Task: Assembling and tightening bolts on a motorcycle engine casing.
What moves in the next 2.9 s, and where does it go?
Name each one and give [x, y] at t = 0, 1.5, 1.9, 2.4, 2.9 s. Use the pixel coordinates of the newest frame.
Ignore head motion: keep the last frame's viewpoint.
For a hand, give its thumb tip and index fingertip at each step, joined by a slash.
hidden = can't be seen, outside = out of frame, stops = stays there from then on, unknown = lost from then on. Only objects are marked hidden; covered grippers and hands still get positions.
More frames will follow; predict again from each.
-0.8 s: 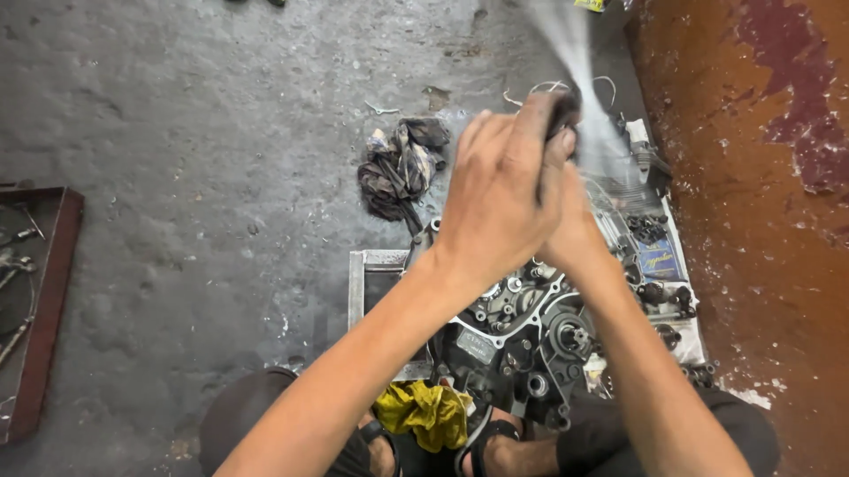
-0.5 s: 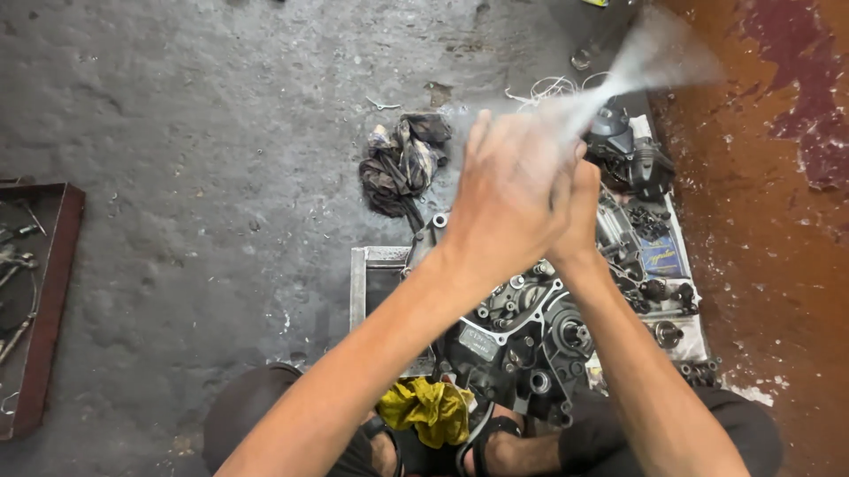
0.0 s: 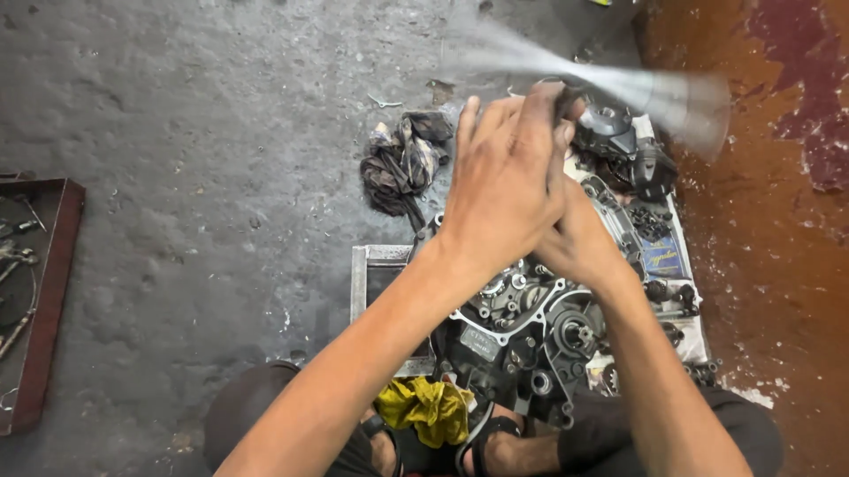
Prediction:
silver T-handle socket wrench: [573, 85] [585, 99] [630, 92] [600, 250] [583, 315]
motorcycle engine casing: [512, 314] [512, 314] [516, 322] [526, 375] [520, 365]
left hand: [567, 140]/[570, 87] [612, 59]/[571, 29] [698, 81]/[657, 42] [802, 242]/[578, 156] [685, 291]/[628, 251]
right hand: [502, 205]/[509, 164] [506, 199]/[499, 190] [530, 195]/[519, 188] [546, 336]/[517, 295] [521, 358]/[502, 329]

